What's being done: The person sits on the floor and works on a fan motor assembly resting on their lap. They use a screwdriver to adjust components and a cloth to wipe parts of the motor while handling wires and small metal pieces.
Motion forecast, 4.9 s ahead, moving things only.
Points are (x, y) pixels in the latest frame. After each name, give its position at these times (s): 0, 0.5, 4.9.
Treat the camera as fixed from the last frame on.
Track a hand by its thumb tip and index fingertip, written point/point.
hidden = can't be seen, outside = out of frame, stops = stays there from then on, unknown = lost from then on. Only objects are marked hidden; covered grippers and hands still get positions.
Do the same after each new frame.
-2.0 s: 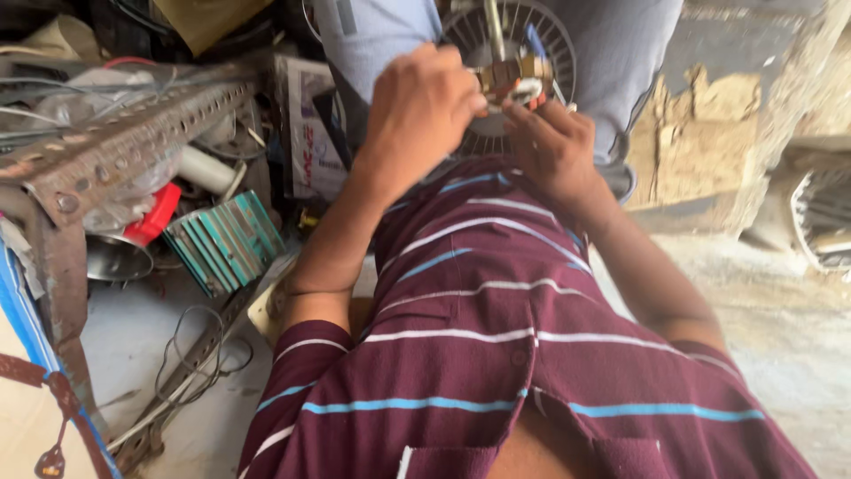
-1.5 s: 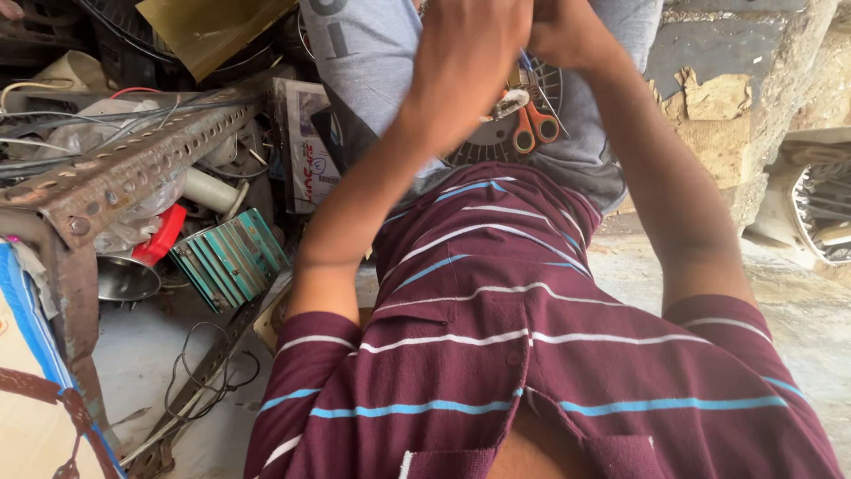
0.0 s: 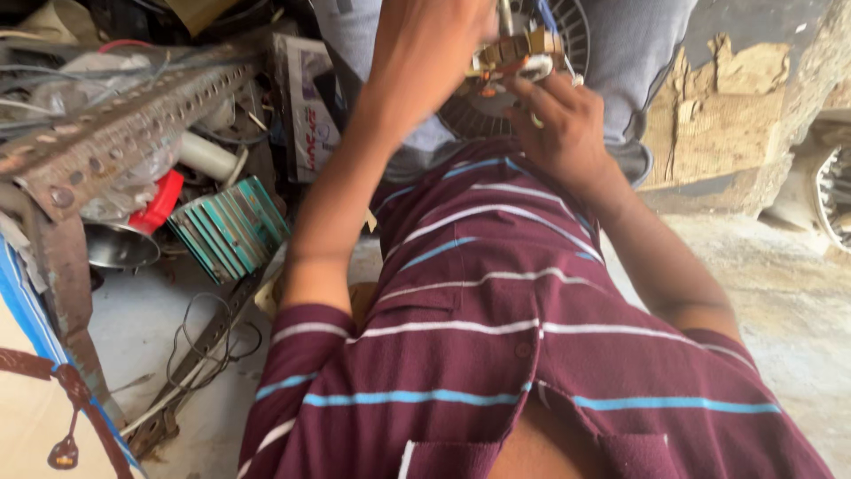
fan motor stator with metal shaft: (515, 55) (537, 50) (509, 50)
right hand: (514, 115)/(511, 91) (542, 1)/outside (534, 4)/(527, 6)

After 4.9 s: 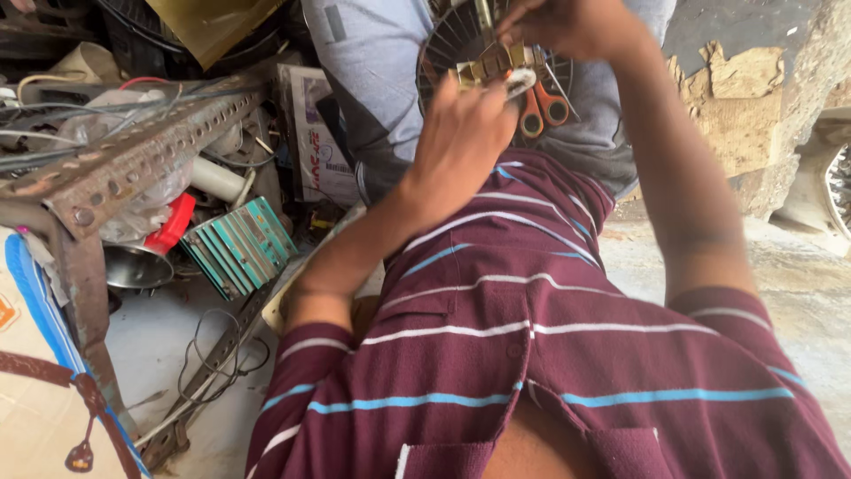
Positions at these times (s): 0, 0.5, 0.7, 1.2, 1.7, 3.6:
right hand: (519, 23)/(513, 25) (509, 111)/(513, 101) (512, 5)/outside (548, 51)/(553, 52) (525, 58)/(531, 51) (549, 40)/(547, 38)

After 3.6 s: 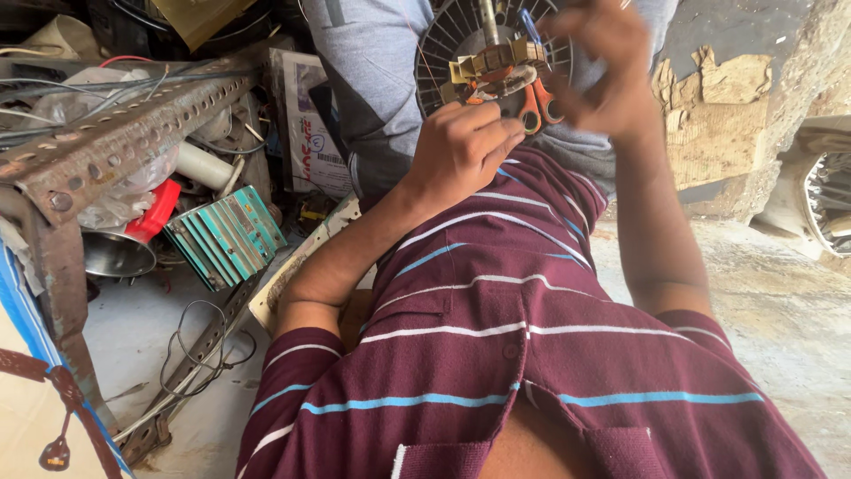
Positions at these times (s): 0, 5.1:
right hand: (549, 37)/(547, 35) outside

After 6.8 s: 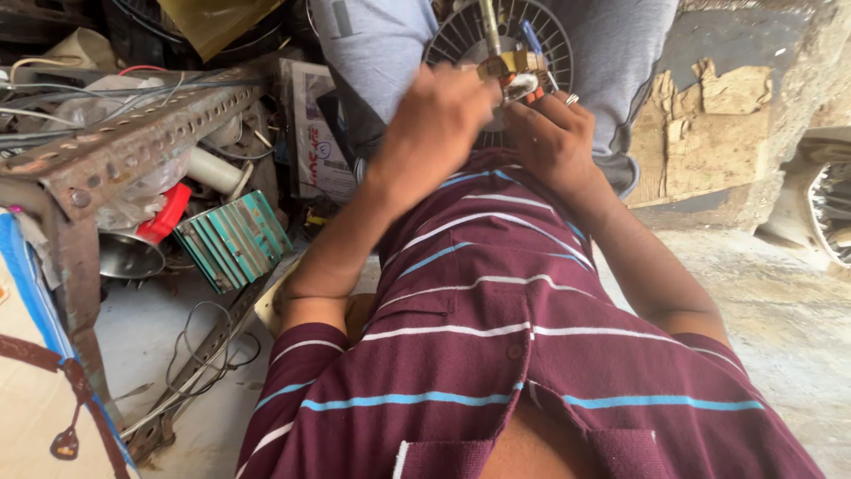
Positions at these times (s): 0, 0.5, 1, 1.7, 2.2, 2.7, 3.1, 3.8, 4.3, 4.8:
left hand: (489, 104)/(491, 97) (492, 67)/(483, 62) (501, 88)/(493, 80) (464, 24)/(443, 24) unknown
right hand: (514, 118)/(507, 107) (501, 104)/(503, 100) (505, 102)/(508, 98) (491, 129)/(497, 105) (512, 26)/(512, 17) (526, 98)/(515, 82) (504, 108)/(497, 92) (515, 19)/(521, 2) (526, 44)/(529, 40) (511, 95)/(518, 70)

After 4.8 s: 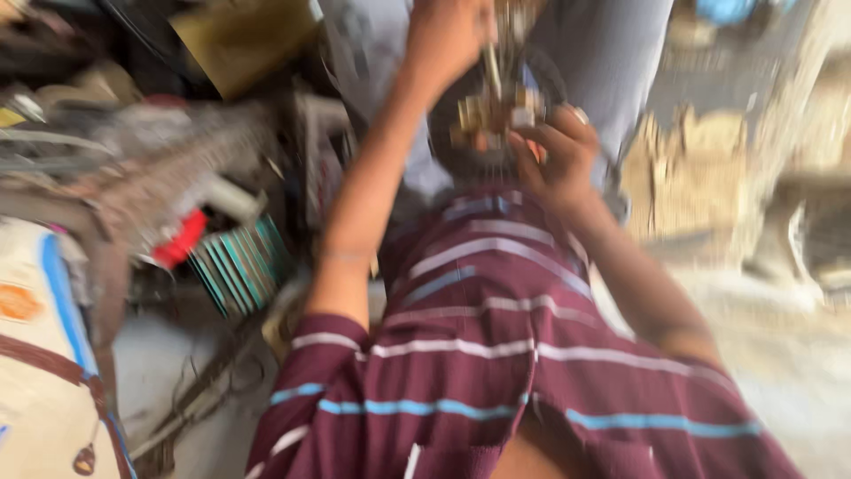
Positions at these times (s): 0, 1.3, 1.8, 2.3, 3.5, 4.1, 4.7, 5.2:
fan motor stator with metal shaft: (497, 116) (503, 127) (491, 129) (486, 150) (479, 123) stops
right hand: (511, 137)/(517, 116) (501, 135)/(510, 133) (520, 81)/(516, 82) (486, 101)/(485, 79) (483, 163)/(477, 135) (482, 61)/(479, 47) (485, 172)/(485, 147) (480, 54)/(481, 48)

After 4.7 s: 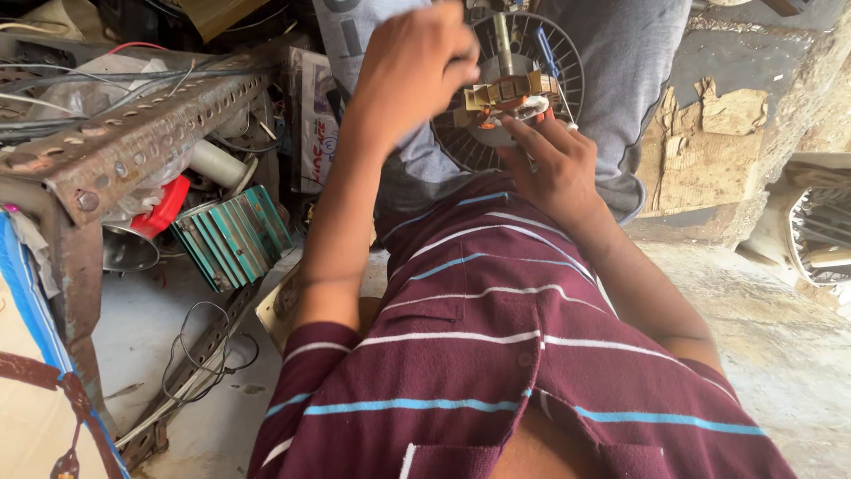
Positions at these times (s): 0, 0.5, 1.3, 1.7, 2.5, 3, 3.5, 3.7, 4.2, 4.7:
left hand: (479, 74)/(466, 68) (499, 21)/(490, 19) (487, 178)/(476, 183) (500, 33)/(484, 28) unknown
right hand: (506, 151)/(511, 123) (512, 10)/(514, 2) (520, 133)/(521, 122) (508, 138)/(509, 116) (516, 40)/(509, 55) (516, 51)/(519, 44) (521, 105)/(517, 91) (534, 54)/(532, 47) (563, 77)/(519, 38) (565, 77)/(518, 51)

